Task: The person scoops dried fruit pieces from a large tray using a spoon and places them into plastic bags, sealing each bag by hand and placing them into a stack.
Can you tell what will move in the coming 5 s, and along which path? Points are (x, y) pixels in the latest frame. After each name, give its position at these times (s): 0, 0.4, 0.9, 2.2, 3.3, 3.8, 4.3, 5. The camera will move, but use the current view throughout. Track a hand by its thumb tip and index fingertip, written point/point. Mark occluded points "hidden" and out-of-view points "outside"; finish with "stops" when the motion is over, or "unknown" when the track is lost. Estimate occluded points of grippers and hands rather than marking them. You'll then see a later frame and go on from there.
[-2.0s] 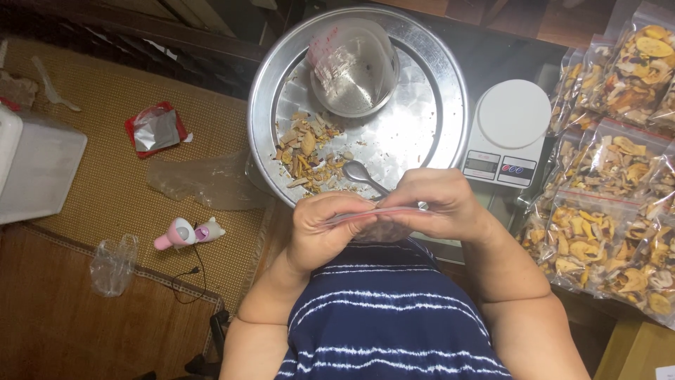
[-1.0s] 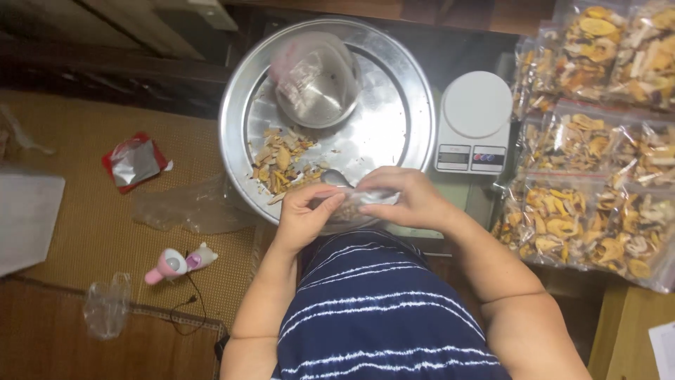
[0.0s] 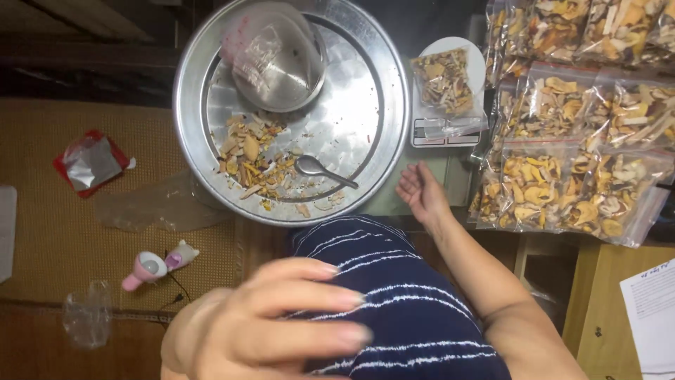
filled zip bag of dried fruit: (446, 87) (446, 87) (452, 81) (316, 187) (422, 160) (627, 70) stops
left hand: (336, 361)/(341, 375) (191, 298)/(153, 286) (181, 284)/(163, 253) (318, 193)/(313, 176) (338, 160)/(338, 143) (301, 131)/(310, 126) (298, 123)/(305, 118) (205, 178)/(209, 168)
right hand: (423, 163)/(411, 167) (421, 173)/(410, 177) (452, 110)/(450, 113) (336, 209)/(336, 194) (431, 170)/(428, 152) (653, 77)/(644, 79) (639, 94)/(636, 113) (341, 98)/(347, 97)

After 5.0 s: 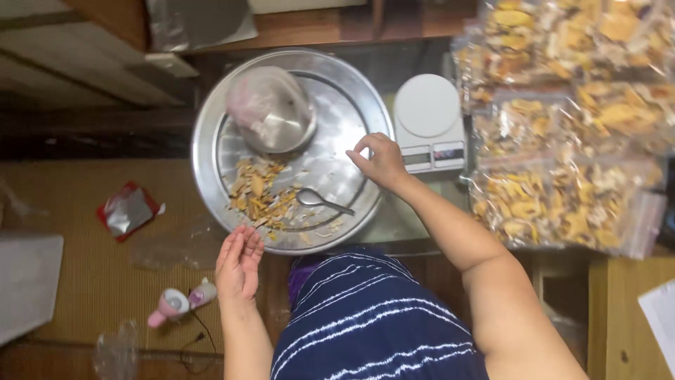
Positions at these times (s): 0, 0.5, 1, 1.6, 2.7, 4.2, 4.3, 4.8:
clear zip bag: hidden hidden (271, 115) (308, 238) (240, 241) (232, 253) (237, 252) (238, 248)
left hand: (237, 239)/(240, 229) (209, 306)/(211, 296) (212, 249)/(211, 241) (266, 228)/(276, 220) (250, 230)/(248, 239) (215, 239)/(224, 228) (221, 238)/(228, 227) (220, 236)/(227, 225)
right hand: (353, 155)/(358, 154) (272, 90)/(273, 93) (278, 85)/(280, 85) (293, 207)/(294, 205) (247, 243)/(249, 238) (334, 247)/(346, 223) (323, 238)/(329, 220) (317, 203)/(317, 185)

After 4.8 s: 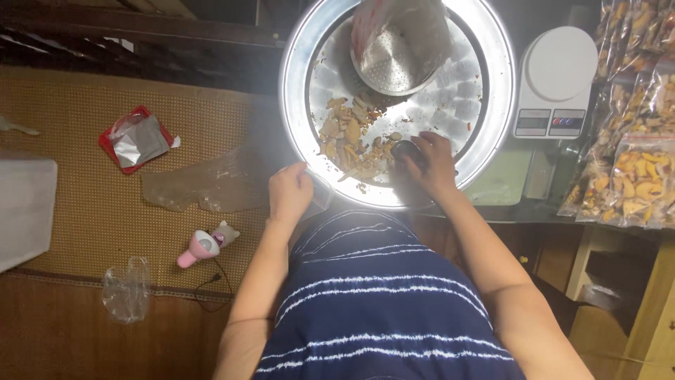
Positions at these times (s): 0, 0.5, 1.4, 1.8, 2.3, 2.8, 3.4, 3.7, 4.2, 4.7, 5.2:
clear zip bag: (317, 194) (316, 198) (330, 182) (326, 176) (323, 183) (346, 168) (327, 185) (324, 193) (333, 193) (344, 184) (328, 193)
metal spoon: (408, 153) (356, 92) (421, 135) (385, 87) (376, 133) (395, 137) (433, 127) (424, 138) (402, 171) (393, 185) (457, 173)
left hand: (301, 177)/(306, 166) (298, 184)/(302, 172) (317, 167)/(321, 153) (315, 161)/(313, 141) (312, 162)/(311, 146) (332, 157)/(334, 145) (311, 159)/(314, 143) (312, 170)/(316, 153) (323, 173)/(327, 155) (337, 167)/(339, 151) (313, 166)/(318, 150)
right hand: (405, 157)/(412, 138) (365, 112)/(372, 87) (443, 167)/(447, 166) (408, 125)/(405, 112) (397, 143)/(392, 142) (421, 149)/(416, 150) (454, 134)/(451, 122) (445, 149)/(441, 139) (412, 164)/(406, 163) (413, 172)/(404, 165) (475, 171)/(471, 167)

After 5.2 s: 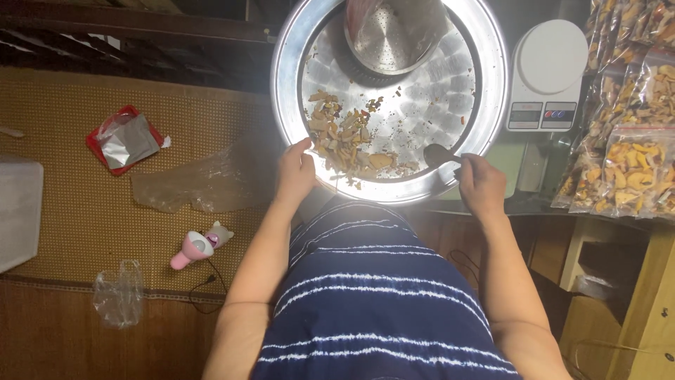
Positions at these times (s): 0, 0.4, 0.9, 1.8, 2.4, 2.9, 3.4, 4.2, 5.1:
clear zip bag: (321, 186) (319, 187) (326, 185) (312, 186) (318, 181) (337, 173) (318, 180) (315, 181) (339, 170)
metal spoon: (444, 156) (391, 164) (382, 145) (402, 97) (383, 138) (369, 146) (359, 80) (373, 125) (355, 143)
loose dried fruit pieces: (345, 140) (345, 139) (342, 131) (340, 132) (346, 138) (337, 136) (334, 132) (345, 143) (355, 146)
left hand: (305, 159)/(309, 142) (305, 160)/(311, 142) (312, 156)/(317, 138) (296, 160)/(301, 142) (300, 154)/(304, 137) (314, 149)/(318, 135) (300, 154)/(305, 141) (296, 157)/(301, 141) (315, 147)/(321, 132)
right hand: (466, 161)/(462, 157) (420, 169)/(414, 166) (413, 147)/(406, 141) (422, 116)/(419, 108) (406, 133)/(399, 132) (398, 142)/(388, 140) (385, 95)/(380, 87) (393, 119)/(384, 117) (397, 152)/(380, 138)

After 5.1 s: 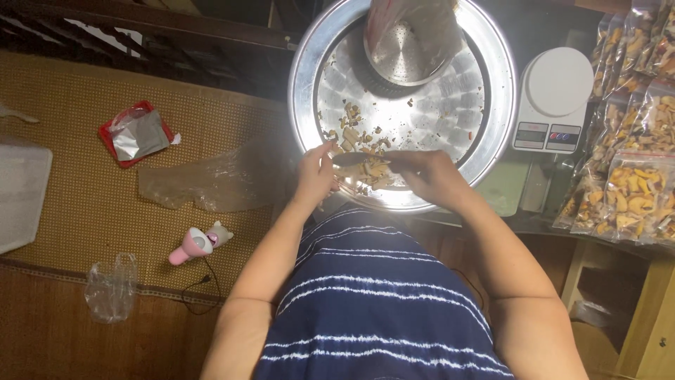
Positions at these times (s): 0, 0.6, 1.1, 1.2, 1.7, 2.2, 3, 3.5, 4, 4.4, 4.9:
clear zip bag: (345, 182) (314, 186) (322, 189) (325, 187) (344, 180) (317, 183) (306, 187) (326, 183) (336, 184) stops
metal spoon: (364, 157) (359, 118) (391, 157) (390, 155) (377, 159) (363, 112) (371, 156) (400, 145) (374, 164) (455, 151) (412, 178)
loose dried fruit pieces: (364, 160) (353, 157) (367, 172) (370, 171) (368, 169) (363, 173) (374, 175) (373, 169) (387, 177) stops
left hand: (324, 158)/(331, 144) (299, 167)/(305, 153) (305, 163)/(310, 150) (309, 161)/(314, 149) (326, 158)/(333, 146) (301, 165)/(307, 151) (286, 168)/(290, 155) (311, 163)/(317, 150) (317, 160)/(325, 148) stops
right hand: (404, 170)/(389, 155) (385, 129)/(379, 121) (418, 151)/(409, 146) (424, 149)/(415, 146) (415, 162)/(405, 153) (392, 123)/(385, 113) (396, 150)/(383, 147) (421, 137)/(411, 135) (416, 170)/(405, 157) (483, 170)/(482, 161) (438, 178)/(434, 177)

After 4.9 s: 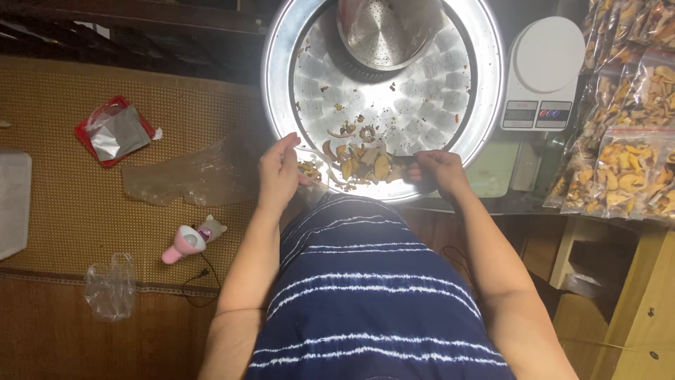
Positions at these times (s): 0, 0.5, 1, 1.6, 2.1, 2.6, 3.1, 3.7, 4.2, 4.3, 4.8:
clear zip bag: (309, 170) (318, 169) (318, 170) (301, 173) (303, 172) (317, 168) (298, 172) (289, 173) (303, 171) (310, 170) (294, 167)
metal spoon: (394, 159) (391, 132) (352, 152) (421, 170) (379, 166) (377, 145) (394, 118) (365, 161) (375, 141) (374, 138) (367, 150)
loose dried fruit pieces: (362, 160) (366, 140) (357, 167) (357, 167) (350, 153) (345, 145) (341, 146) (338, 155) (349, 141) (348, 140) (326, 148)
left hand: (290, 151)/(295, 136) (300, 147)/(305, 133) (301, 147)/(306, 133) (276, 152)/(281, 136) (278, 152)/(284, 137) (293, 148)/(299, 134) (276, 155)/(280, 141) (264, 157)/(268, 141) (281, 154)/(285, 138) (287, 152)/(293, 137) (269, 150)/(273, 134)
right hand: (421, 157)/(418, 156) (429, 131)/(426, 126) (386, 177)/(381, 169) (443, 164)/(443, 161) (399, 166)/(397, 164) (415, 143)/(409, 140) (420, 134)/(417, 124) (389, 167)/(386, 160) (417, 145)/(412, 140) (421, 143)/(416, 137) (406, 153)/(400, 148)

